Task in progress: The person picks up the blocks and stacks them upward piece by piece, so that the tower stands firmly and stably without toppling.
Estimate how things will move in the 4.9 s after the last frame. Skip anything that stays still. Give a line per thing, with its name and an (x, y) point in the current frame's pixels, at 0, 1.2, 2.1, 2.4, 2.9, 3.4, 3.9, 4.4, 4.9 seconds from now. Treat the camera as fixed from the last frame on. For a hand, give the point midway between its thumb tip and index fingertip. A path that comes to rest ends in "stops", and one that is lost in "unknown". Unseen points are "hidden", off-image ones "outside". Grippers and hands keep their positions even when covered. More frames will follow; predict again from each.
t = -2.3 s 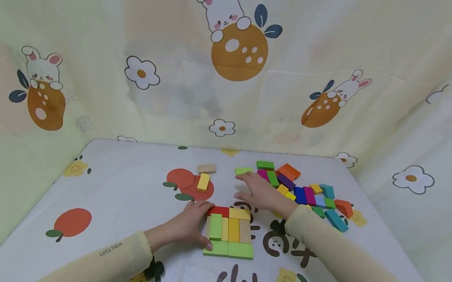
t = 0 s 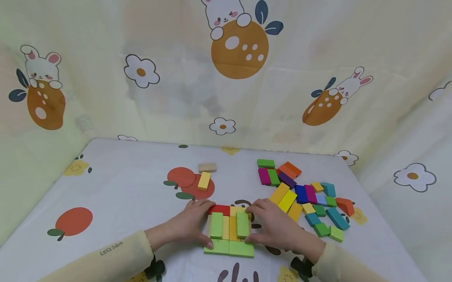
long orange-yellow block: (279, 194) (279, 194) (279, 194) (277, 195) (265, 194) (257, 190) (233, 209) (228, 213) (228, 213)
right hand: (251, 223) (251, 227) (288, 189) (287, 188) (280, 193) (273, 192) (253, 210) (248, 214) (248, 214)

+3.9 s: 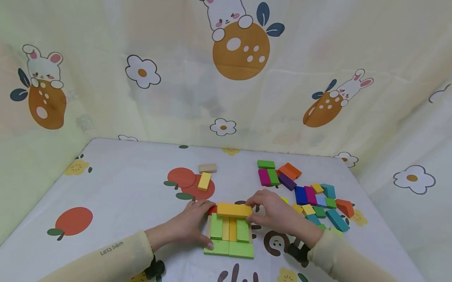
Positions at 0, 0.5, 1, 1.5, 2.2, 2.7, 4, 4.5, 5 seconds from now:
right hand: (253, 211) (248, 215) (248, 215) (248, 217) (249, 218) (249, 217) (253, 227) stops

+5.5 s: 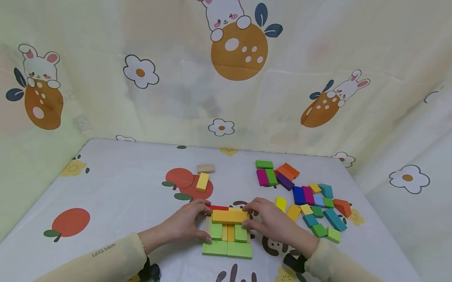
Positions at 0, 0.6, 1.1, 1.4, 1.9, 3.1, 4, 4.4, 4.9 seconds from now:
long bright yellow block: (281, 204) (281, 204) (281, 204) (281, 204) (279, 213) (266, 201) (229, 227) stops
right hand: (249, 216) (248, 216) (248, 216) (249, 215) (280, 198) (282, 205) (252, 227) stops

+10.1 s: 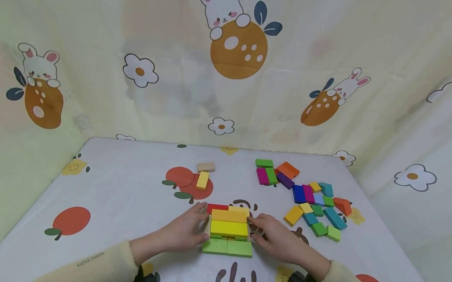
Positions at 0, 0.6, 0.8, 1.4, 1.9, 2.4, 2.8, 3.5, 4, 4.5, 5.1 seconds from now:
short orange-yellow block: (294, 215) (294, 215) (294, 215) (294, 215) (290, 216) (286, 217) (276, 228) (253, 211) (228, 218) stops
right hand: (255, 226) (255, 226) (255, 227) (258, 223) (275, 212) (288, 217) (282, 227) (260, 212) (236, 217) (234, 218) (234, 211)

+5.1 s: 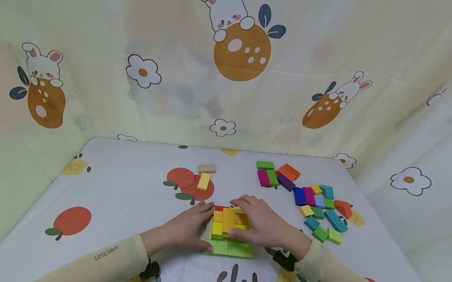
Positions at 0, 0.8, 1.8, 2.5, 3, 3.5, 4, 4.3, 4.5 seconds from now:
pale yellow block: (203, 182) (202, 183) (257, 202) (259, 201) (244, 221) (241, 222) stops
right hand: (236, 213) (219, 185) (261, 202) (266, 202) (252, 220) (250, 221) stops

